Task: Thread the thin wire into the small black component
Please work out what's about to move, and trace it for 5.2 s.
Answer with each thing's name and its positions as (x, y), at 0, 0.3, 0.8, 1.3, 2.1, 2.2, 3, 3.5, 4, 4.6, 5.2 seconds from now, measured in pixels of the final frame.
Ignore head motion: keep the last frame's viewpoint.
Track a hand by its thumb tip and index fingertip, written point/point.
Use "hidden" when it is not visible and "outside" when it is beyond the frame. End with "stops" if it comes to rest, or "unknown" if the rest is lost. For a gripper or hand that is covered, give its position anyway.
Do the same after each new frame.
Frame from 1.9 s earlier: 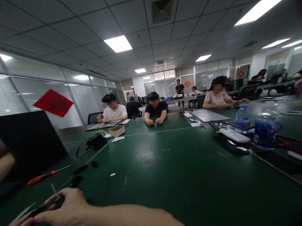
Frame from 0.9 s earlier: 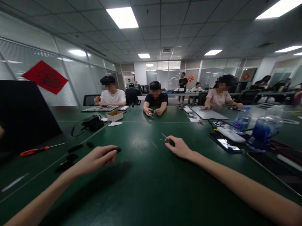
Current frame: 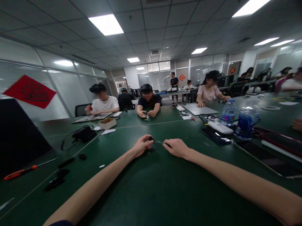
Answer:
right hand: (165, 146)/(165, 145) (164, 146)/(165, 146) (164, 146)/(165, 146) (165, 145)/(165, 146) (166, 144)/(163, 139) (166, 144)/(163, 140) (164, 147)/(162, 144) (164, 148)/(162, 145) (164, 149)/(163, 147) (166, 142)/(165, 141) (163, 148)/(161, 147)

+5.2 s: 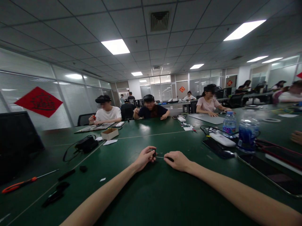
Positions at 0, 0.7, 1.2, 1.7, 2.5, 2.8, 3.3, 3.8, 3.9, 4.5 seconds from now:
small dark-handled screwdriver with thin shaft: (166, 158) (165, 158) (166, 158) (166, 158) (166, 157) (166, 157) (165, 156) (165, 155) (169, 149) (167, 154)
right hand: (166, 160)/(164, 159) (166, 159)/(165, 159) (166, 159)/(165, 159) (166, 159)/(165, 159) (166, 160)/(166, 159) (166, 161)/(166, 158) (165, 159)/(165, 157) (166, 157)/(166, 155) (169, 152)/(168, 152) (167, 155)/(166, 155)

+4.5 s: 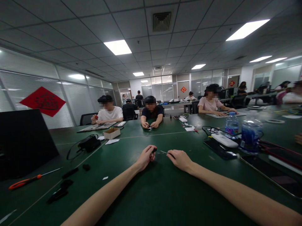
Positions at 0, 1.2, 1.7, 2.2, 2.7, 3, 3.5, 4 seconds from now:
small dark-handled screwdriver with thin shaft: (168, 154) (165, 160) (166, 158) (166, 158) (166, 158) (171, 148) (167, 155) (167, 157)
left hand: (153, 148)/(156, 148) (156, 149)/(155, 155) (155, 149)/(155, 155) (156, 150)/(156, 155) (157, 150)/(157, 155) (159, 152)/(157, 157) (156, 149)/(156, 155) (156, 150)/(156, 155)
right hand: (168, 155)/(168, 155) (166, 163)/(165, 160) (167, 161)/(165, 158) (167, 161)/(165, 158) (167, 160)/(166, 159) (170, 152)/(169, 152) (167, 157)/(166, 157) (167, 158)/(166, 158)

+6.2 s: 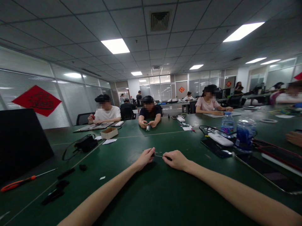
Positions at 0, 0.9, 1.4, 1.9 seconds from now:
small dark-handled screwdriver with thin shaft: (164, 157) (164, 158) (169, 147) (165, 157)
right hand: (165, 159)/(163, 159) (164, 159)/(164, 159) (168, 150)/(167, 152) (164, 159)/(163, 159)

